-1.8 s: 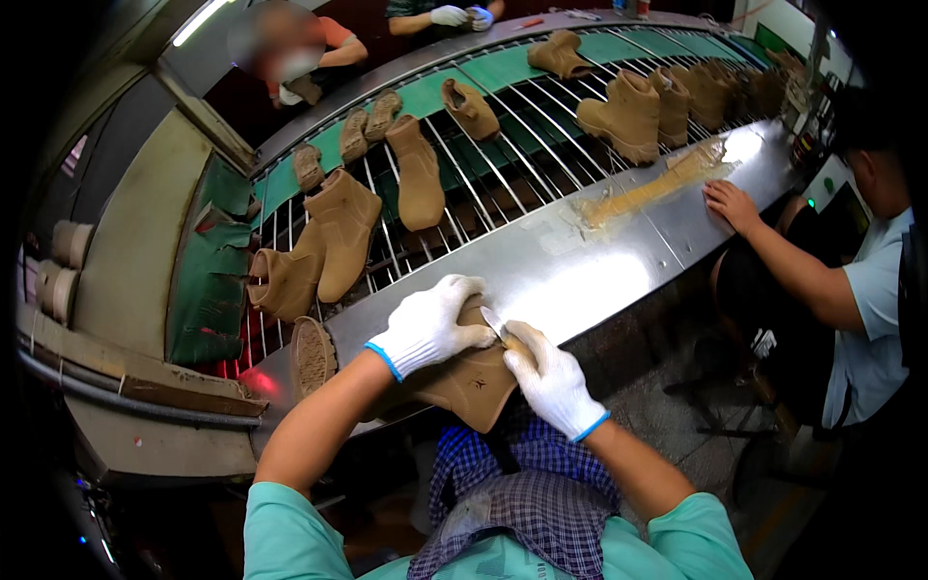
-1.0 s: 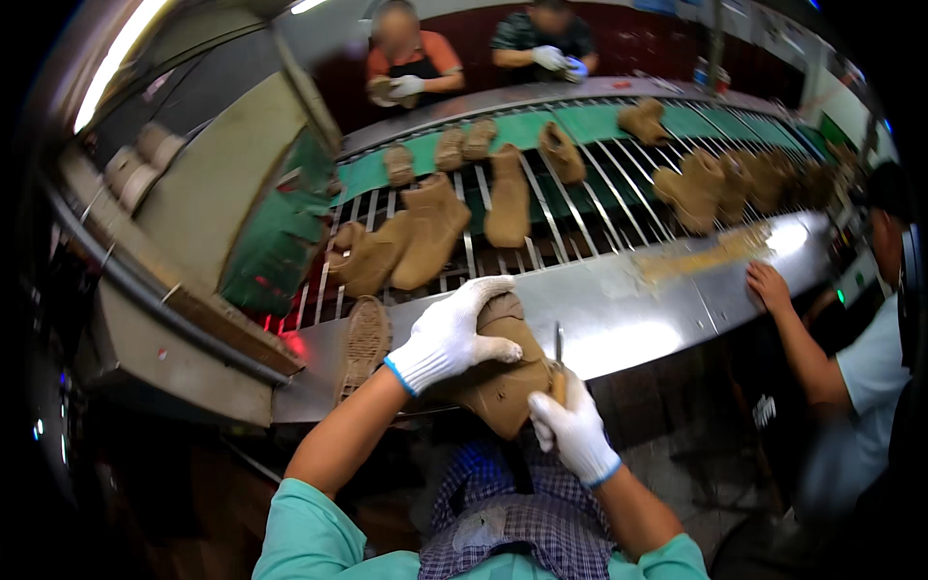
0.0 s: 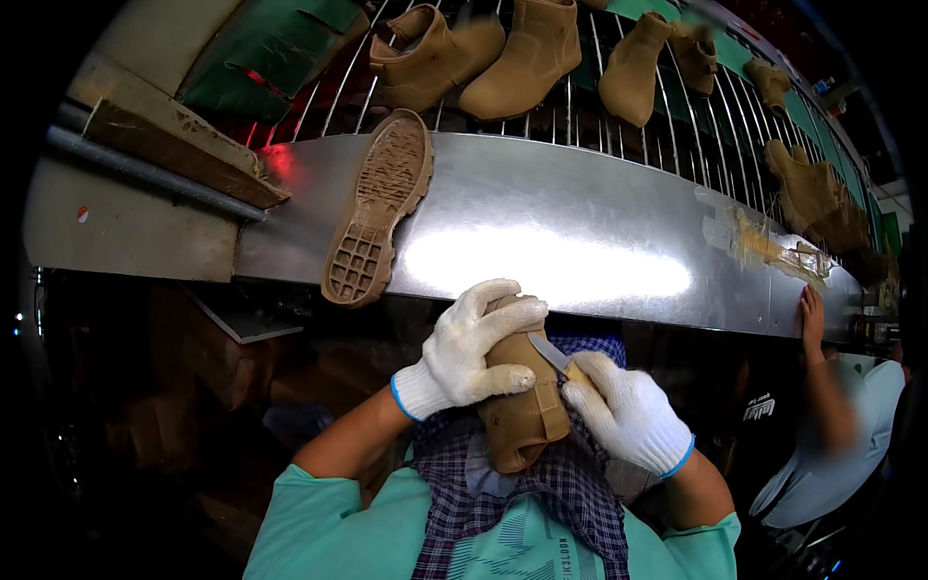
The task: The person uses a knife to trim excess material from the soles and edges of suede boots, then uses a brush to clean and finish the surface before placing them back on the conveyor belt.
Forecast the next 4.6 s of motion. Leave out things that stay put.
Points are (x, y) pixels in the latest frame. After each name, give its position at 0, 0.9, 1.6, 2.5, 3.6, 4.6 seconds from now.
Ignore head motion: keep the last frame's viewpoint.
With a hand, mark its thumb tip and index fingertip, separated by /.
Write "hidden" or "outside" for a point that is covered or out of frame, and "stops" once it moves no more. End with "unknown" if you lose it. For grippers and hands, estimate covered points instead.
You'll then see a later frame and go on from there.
tan suede ankle boot: (519, 394) (457, 391) (463, 358) (759, 132) stops
tan suede ankle boot: (800, 186) (800, 186) (800, 186) (800, 186) (759, 159) (511, 331)
wooden-handled knife: (568, 370) (515, 359) (708, 267) stops
left hand: (537, 385)/(534, 309) (453, 383)/(465, 335) (478, 363)/(463, 290) (511, 261)/(506, 230) (513, 252)/(509, 234) (492, 241)/(571, 260)
right hand: (571, 387)/(578, 362) (526, 376)/(521, 360) (486, 413)/(496, 334) (741, 146)/(761, 127) (809, 184)/(792, 172) (611, 324)/(583, 293)

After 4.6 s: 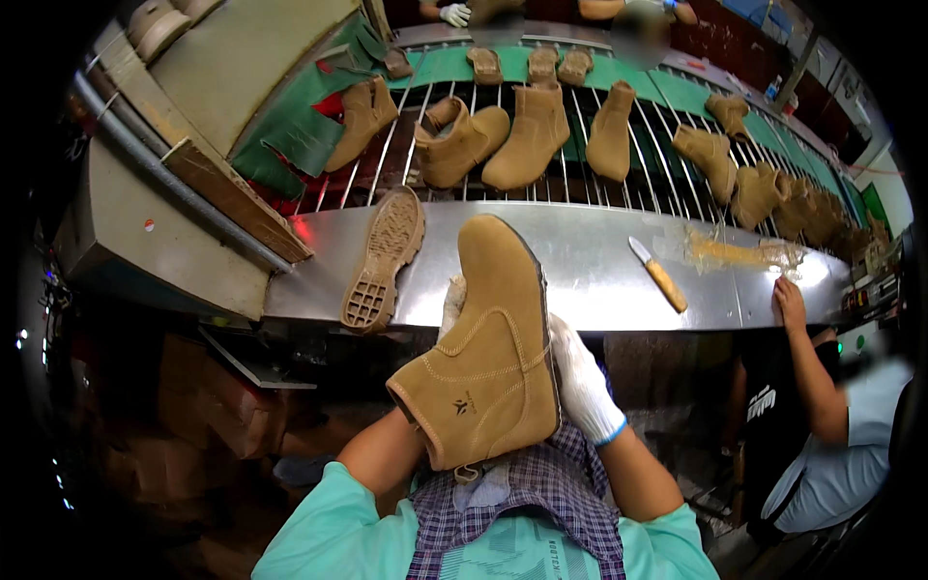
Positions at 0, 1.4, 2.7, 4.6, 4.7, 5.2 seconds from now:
tan suede ankle boot: (486, 355) (622, 379) (589, 446) (585, 432) (580, 443) (575, 447)
tan rubber sole: (383, 258) (466, 299) (570, 373) (610, 309) (609, 323) (588, 345)
left hand: (456, 272)/(522, 283) (434, 217)/(451, 207) (582, 424)/(585, 346) (571, 315)/(577, 295) (578, 338)/(591, 315) (543, 384)/(571, 322)
right hand: (561, 329)/(540, 313) (651, 337)/(592, 333) (602, 407)/(575, 403) (586, 383)/(588, 302) (593, 379)/(602, 308) (589, 377)/(592, 315)

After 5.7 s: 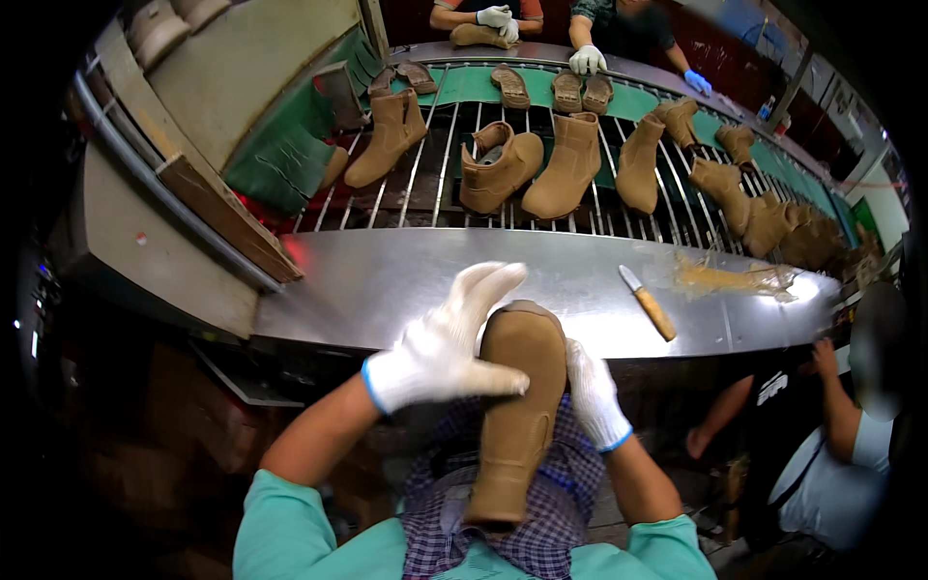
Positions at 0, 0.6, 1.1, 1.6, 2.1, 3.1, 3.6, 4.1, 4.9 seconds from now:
tan suede ankle boot: (518, 409) (506, 426) (503, 425) (495, 422) (499, 433) (516, 306) (583, 266) (602, 255) (594, 270)
tan rubber sole: (525, 309) (525, 332) (540, 362) (522, 344) (507, 323) (602, 285) (617, 260) (628, 249) (463, 217)
left hand: (517, 386)/(505, 270) (517, 373)/(516, 326) (513, 353)/(516, 319) (492, 297)/(497, 300) (473, 300)/(485, 274) (503, 374)/(490, 256) (570, 334)/(531, 237) (579, 304)/(539, 235) (579, 313)/(533, 240)
right hand: (560, 347)/(549, 334) (535, 340)/(536, 318) (552, 394)/(551, 355) (543, 409)/(549, 350) (482, 371)/(507, 269) (677, 286)/(641, 239) (638, 273)/(610, 229) (624, 214)/(606, 215) (585, 211)/(556, 187)

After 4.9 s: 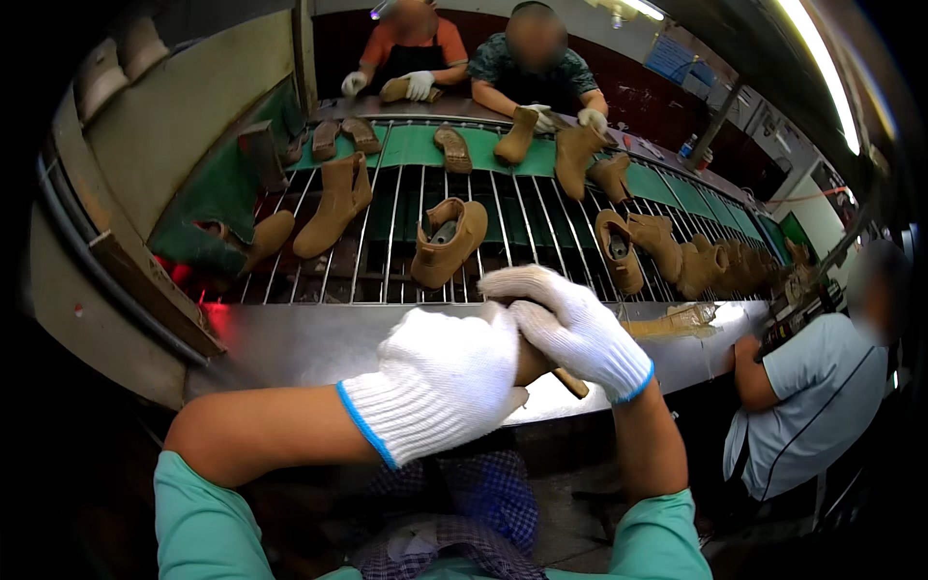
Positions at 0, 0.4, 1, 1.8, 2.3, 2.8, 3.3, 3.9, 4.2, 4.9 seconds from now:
tan suede ankle boot: (529, 360) (350, 341) (369, 399) (370, 379) (377, 397) (376, 385) (374, 388) (370, 376) (366, 381) (366, 385)
wooden-handled knife: (570, 381) (563, 357) (425, 381) (356, 429) (394, 369) (413, 389) (417, 353) (370, 402) (373, 395) (404, 376)
tan rubber sole: (401, 306) (348, 294) (361, 361) (365, 346) (386, 324) (384, 328) (387, 326) (371, 343) stops
left hand: (518, 399)/(471, 333) (327, 326)/(275, 318) (363, 423)/(291, 373) (357, 404)/(316, 361) (360, 401)/(351, 349) (369, 383)/(357, 323) (366, 394)/(348, 326) (357, 414)/(312, 364) (339, 403)/(309, 360) (296, 336)/(312, 354)
right hand: (520, 307)/(492, 281) (573, 376)/(573, 350) (416, 401)/(428, 382) (353, 444)/(366, 423) (389, 386)/(412, 380) (416, 402)/(431, 388) (415, 357)/(438, 353) (369, 422)/(389, 402) (372, 412)/(393, 393) (393, 394)/(403, 374)

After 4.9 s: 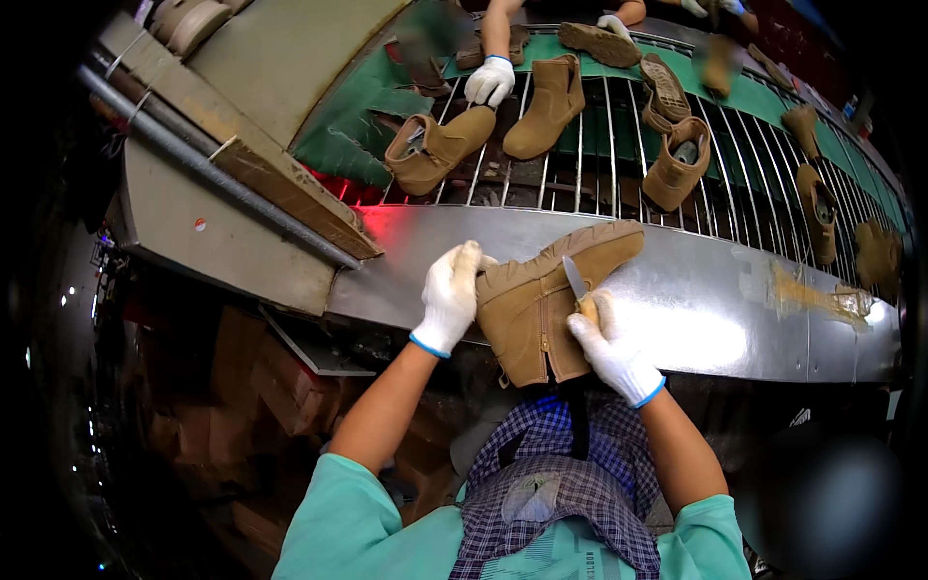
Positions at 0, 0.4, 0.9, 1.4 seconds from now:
tan suede ankle boot: (542, 304) (555, 301) (585, 298) (582, 320)
wooden-handled knife: (583, 300) (673, 308) (657, 299) (659, 281)
tan rubber sole: (554, 254) (570, 246) (630, 217) (574, 267)
left hand: (470, 243)/(485, 264) (511, 259)/(496, 238) (622, 276)/(621, 183) (521, 318)/(514, 245)
right hand: (571, 320)/(583, 298) (648, 319)/(658, 310) (655, 301)/(648, 287) (650, 296)/(659, 279)

